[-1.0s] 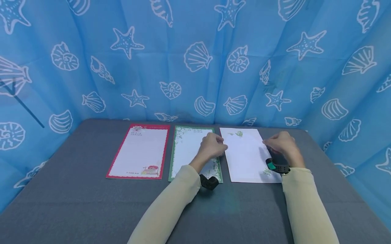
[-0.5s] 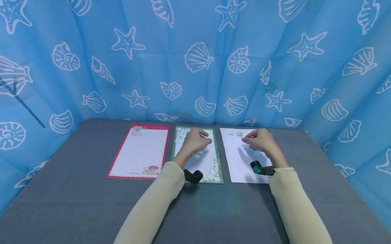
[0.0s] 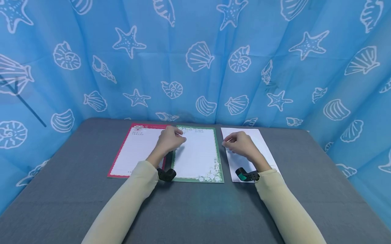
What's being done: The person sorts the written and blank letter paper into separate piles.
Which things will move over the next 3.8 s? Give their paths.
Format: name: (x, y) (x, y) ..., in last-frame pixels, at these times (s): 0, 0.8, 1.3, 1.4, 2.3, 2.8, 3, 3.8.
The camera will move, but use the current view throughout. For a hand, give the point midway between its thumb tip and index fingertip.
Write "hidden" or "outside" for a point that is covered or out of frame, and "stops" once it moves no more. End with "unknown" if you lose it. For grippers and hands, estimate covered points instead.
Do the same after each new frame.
green-bordered letter paper: (196, 152) (196, 152) (196, 152) (196, 152) (197, 152) (196, 151) (193, 148) (166, 143)
left hand: (189, 136) (179, 146) (180, 146) (180, 146) (181, 146) (179, 142) (176, 140) (151, 132)
right hand: (228, 143) (221, 147) (221, 147) (221, 147) (221, 146) (220, 143) (219, 141) (193, 134)

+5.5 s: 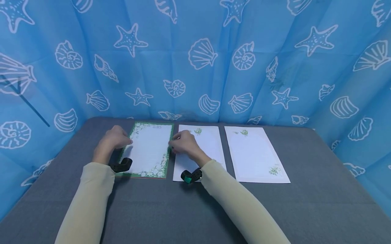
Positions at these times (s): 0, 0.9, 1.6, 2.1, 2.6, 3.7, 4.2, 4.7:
white floral letter paper: (201, 150) (201, 150) (201, 150) (199, 152) (200, 151) (232, 146) (250, 150) (252, 153)
right hand: (174, 142) (210, 140) (225, 143) (223, 146) (224, 143) (253, 134) (274, 137) (276, 145)

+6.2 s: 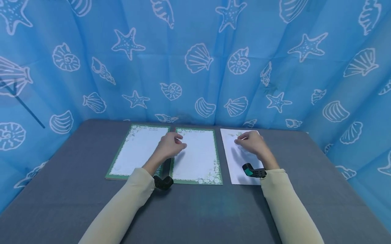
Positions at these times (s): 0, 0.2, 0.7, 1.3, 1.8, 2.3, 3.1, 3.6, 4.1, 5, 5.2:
green-bordered letter paper: (196, 155) (196, 155) (196, 155) (195, 154) (195, 154) (196, 153) (179, 141) (154, 143) (145, 150) stops
left hand: (189, 141) (183, 140) (179, 143) (181, 152) (180, 150) (180, 141) (160, 130) (138, 130) (130, 143) (125, 141) (128, 141)
right hand: (241, 141) (232, 142) (221, 147) (219, 153) (220, 146) (219, 143) (205, 132) (180, 134) (173, 142) (169, 149) (172, 145)

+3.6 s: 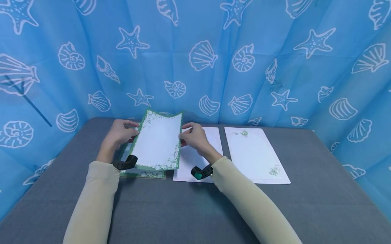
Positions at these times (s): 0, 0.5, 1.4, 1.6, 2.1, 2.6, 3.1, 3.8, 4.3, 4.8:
green-bordered letter paper: (158, 141) (149, 149) stops
white floral letter paper: (197, 155) (197, 155) (197, 155) (197, 155) (197, 155) (197, 155) (197, 155) (200, 152) (204, 151) (214, 146)
left hand: (142, 128) (135, 141) (130, 139) (133, 140) (163, 135) (181, 140) (183, 144) (184, 145) (188, 139) (197, 137)
right hand: (184, 132) (177, 140) (174, 147) (176, 143) (194, 140) (215, 140) (223, 146) (224, 145) (227, 141) (238, 135)

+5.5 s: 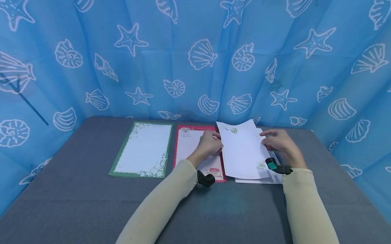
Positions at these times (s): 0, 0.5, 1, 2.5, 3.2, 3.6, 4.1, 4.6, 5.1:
white floral letter paper: (244, 149) (249, 153) (252, 153) stops
left hand: (224, 141) (230, 145) (234, 152) (213, 143) (183, 141) (182, 145) stops
right hand: (265, 139) (273, 146) (274, 146) (248, 139) (223, 147) stops

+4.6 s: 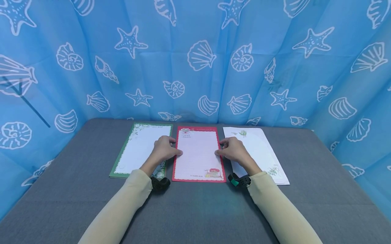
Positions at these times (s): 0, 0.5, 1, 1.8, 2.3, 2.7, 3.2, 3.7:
red-bordered letter paper: (199, 152) (198, 153) (198, 153) (189, 144) (165, 141) (153, 145) (148, 147) hidden
left hand: (182, 146) (182, 146) (182, 144) (170, 133) (147, 132) (135, 136) (131, 139) unknown
right hand: (222, 148) (222, 147) (222, 145) (215, 133) (192, 131) (179, 134) (175, 141) unknown

